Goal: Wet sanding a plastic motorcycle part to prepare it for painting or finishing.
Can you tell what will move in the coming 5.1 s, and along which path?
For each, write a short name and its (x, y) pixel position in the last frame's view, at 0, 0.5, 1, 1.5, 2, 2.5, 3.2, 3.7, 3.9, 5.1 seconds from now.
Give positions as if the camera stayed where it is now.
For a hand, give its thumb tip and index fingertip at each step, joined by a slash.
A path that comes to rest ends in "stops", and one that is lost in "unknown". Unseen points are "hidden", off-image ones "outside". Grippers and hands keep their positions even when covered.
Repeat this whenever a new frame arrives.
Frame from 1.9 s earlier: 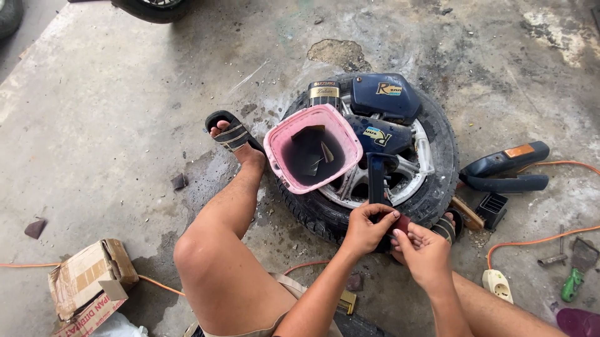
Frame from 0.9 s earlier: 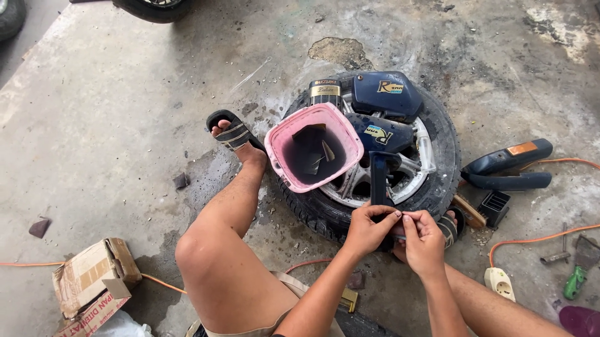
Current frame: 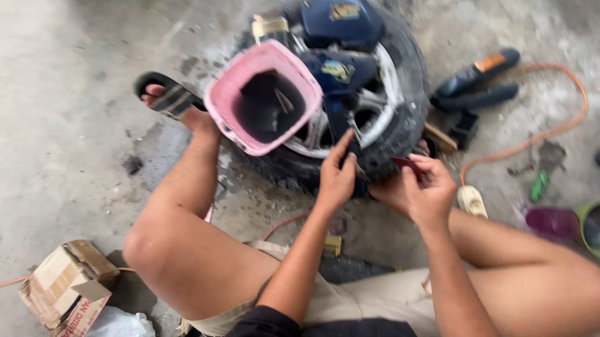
dark blue plastic motorcycle cover with metal bracket: (344, 140) (345, 138) (342, 138) (342, 138) (341, 138) (341, 141) (347, 138) (345, 137) (344, 139) (327, 150)
folded reddish-brown sandpaper: (406, 166) (378, 184) (382, 180) (380, 180) (376, 181) (379, 181) (373, 184) (372, 182) (368, 185) (358, 198)
left hand: (352, 161)/(353, 135) (351, 148)/(336, 132) (349, 148)/(347, 136) (350, 149)/(347, 136) (349, 149)/(347, 138) (349, 150)/(346, 137) (355, 144)/(357, 133) (352, 145)/(353, 135) (350, 147)/(352, 138) (321, 150)/(328, 142)
right hand: (401, 172)/(410, 169) (376, 198)/(371, 182) (381, 195)/(371, 185) (380, 189)/(370, 182) (380, 192)/(370, 185) (381, 191)/(373, 183) (371, 192)/(364, 184) (375, 189)/(366, 183) (370, 189)/(363, 184) (354, 206)/(351, 197)

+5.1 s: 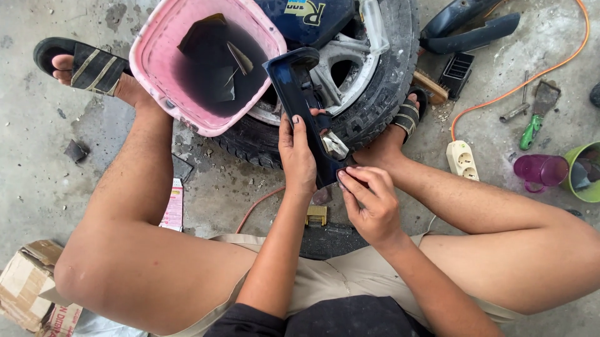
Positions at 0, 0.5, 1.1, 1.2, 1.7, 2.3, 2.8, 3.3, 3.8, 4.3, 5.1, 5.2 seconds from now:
dark blue plastic motorcycle cover with metal bracket: (305, 117) (305, 115) (304, 112) (306, 113) (304, 111) (298, 129) (302, 133) (315, 130) (323, 123) (339, 119) (312, 120) (317, 115)
folded reddish-brown sandpaper: (345, 172) (337, 175) (321, 159) (333, 176) (361, 178) (373, 161) (377, 162) (384, 160) (381, 164) (384, 168) stops
left hand: (297, 119)/(305, 106) (291, 119)/(302, 104) (291, 119)/(301, 104) (290, 118)/(301, 103) (294, 119)/(303, 103) (310, 132)/(301, 122) (314, 139)/(307, 135) (326, 144)/(320, 141) (338, 143)/(332, 137) (354, 145)/(349, 138) (306, 124)/(306, 111) (304, 121)/(306, 108)
right hand: (341, 182)/(336, 172) (339, 174)/(331, 167) (328, 163)/(318, 155) (340, 178)/(329, 170) (354, 171)/(352, 169) (354, 151)/(362, 165) (361, 156)/(365, 179) (370, 155)/(373, 174) (374, 156)/(370, 173) (376, 159)/(374, 180) (398, 150)/(387, 165) (398, 153)/(387, 165)

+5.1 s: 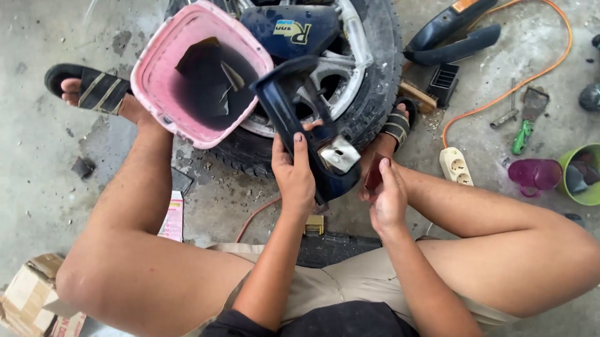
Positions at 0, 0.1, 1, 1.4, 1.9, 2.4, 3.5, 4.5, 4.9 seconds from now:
dark blue plastic motorcycle cover with metal bracket: (302, 129) (306, 124) (301, 175) (295, 171) (306, 177) (308, 179) (309, 174) (305, 176) (294, 178)
folded reddish-brown sandpaper: (375, 173) (376, 172) (365, 155) (367, 168) (377, 158) (376, 161) (383, 144) (372, 161) (379, 164)
left hand: (296, 132)/(296, 120) (293, 130)/(296, 118) (336, 180)/(302, 149) (324, 176)/(296, 149) (340, 175)/(315, 166) (344, 174)/(323, 167) (343, 184)/(324, 172) (341, 178)/(323, 156) (335, 185)/(308, 155)
right hand: (386, 154)/(377, 169) (387, 157)/(377, 169) (372, 139)/(366, 151) (355, 159)/(357, 168) (357, 153)/(369, 149) (358, 148)/(367, 149) (367, 142)/(372, 144) (358, 154)/(364, 159) (375, 147)/(373, 154)

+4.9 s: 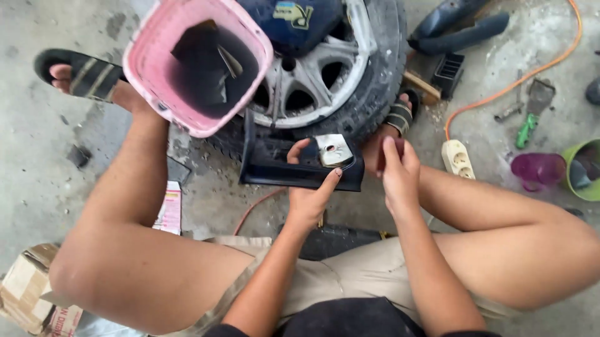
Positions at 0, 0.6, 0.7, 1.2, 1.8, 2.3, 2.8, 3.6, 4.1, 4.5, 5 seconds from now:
dark blue plastic motorcycle cover with metal bracket: (300, 164) (297, 155) (298, 154) (294, 149) (290, 147) (287, 141) (286, 139) (304, 131) (306, 128) (302, 128) (301, 130)
folded reddish-brown sandpaper: (389, 153) (372, 165) (367, 165) (387, 137) (383, 153) (355, 152) (369, 150) (377, 157) (377, 152) (376, 140) (381, 136)
left hand: (343, 173)/(316, 140) (331, 169)/(298, 130) (332, 170)/(299, 129) (327, 174)/(301, 133) (322, 170)/(300, 124) (320, 167)/(309, 159) (322, 161)/(312, 160) (343, 156)/(332, 146) (345, 155)/(334, 149) (344, 149)/(334, 144) (345, 156)/(332, 152)
right hand: (386, 135)/(383, 142) (365, 150)/(363, 161) (359, 152)/(359, 162) (375, 134)/(383, 144) (369, 147)/(367, 137) (355, 168)/(348, 164) (371, 158)/(365, 150) (363, 156)/(368, 150) (364, 158)/(371, 150) (354, 147)/(368, 140) (356, 153)/(379, 139)

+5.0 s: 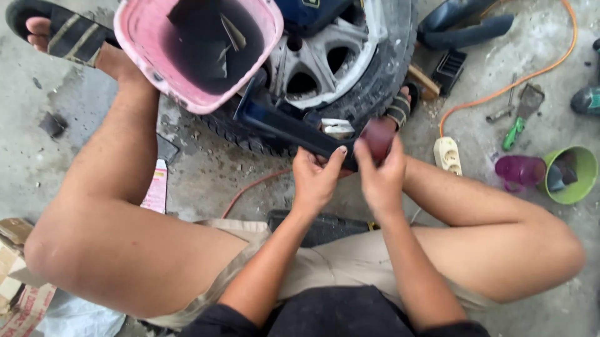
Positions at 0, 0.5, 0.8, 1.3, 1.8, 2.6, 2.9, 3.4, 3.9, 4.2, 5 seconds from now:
dark blue plastic motorcycle cover with metal bracket: (297, 127) (293, 128) (294, 122) (315, 97) (315, 99) (303, 109) (300, 117) (303, 115) (297, 108) (300, 108) (302, 102)
folded reddish-brown sandpaper: (377, 138) (363, 141) (359, 148) (362, 143) (366, 148) (367, 147) (367, 146) (373, 142) (358, 147) (394, 138) (345, 179)
left hand: (341, 156)/(327, 152) (342, 160)/(329, 157) (340, 154)/(317, 137) (330, 143)/(304, 107) (335, 141)/(321, 121) (338, 151)/(312, 128) (334, 150)/(306, 124) (333, 148)/(308, 125) (330, 146)/(307, 123) (329, 143)/(302, 121) (337, 144)/(317, 123)
right hand: (351, 153)/(374, 141) (349, 158)/(362, 144) (348, 154)/(356, 145) (347, 148)/(354, 146) (347, 146)/(359, 147) (350, 146)/(359, 158) (352, 143)/(362, 159) (352, 143)/(359, 151) (351, 140)/(358, 150) (394, 133)/(389, 136) (347, 179)/(336, 167)

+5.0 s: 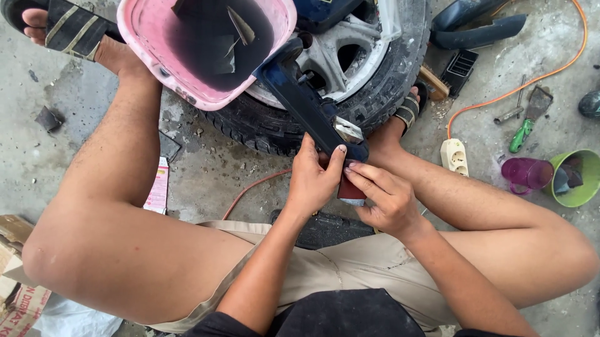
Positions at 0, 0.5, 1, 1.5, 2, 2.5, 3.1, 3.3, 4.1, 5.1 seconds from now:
dark blue plastic motorcycle cover with metal bracket: (307, 105) (306, 103) (308, 108) (306, 115) (307, 119) (306, 124) (304, 122) (304, 122) (299, 122) (303, 127)
folded reddish-brown sandpaper: (352, 185) (354, 178) (364, 156) (360, 157) (361, 163) (368, 149) (366, 152) (366, 151) (366, 158) (376, 156)
left hand: (343, 149)/(322, 127) (342, 150)/(318, 129) (345, 148)/(331, 137) (347, 150)/(337, 144) (348, 150)/(338, 151) (349, 151)/(340, 153) (348, 152)/(341, 153) (347, 151)/(342, 154) (341, 155)/(336, 153) (340, 153)/(332, 154)
right hand: (353, 185)/(343, 173) (363, 171)/(353, 159) (361, 163)/(356, 153) (360, 160)/(355, 149) (363, 160)/(357, 152) (363, 157)/(359, 149) (362, 159)/(357, 151) (363, 158)/(357, 150) (367, 167)/(365, 159) (368, 171)/(357, 159)

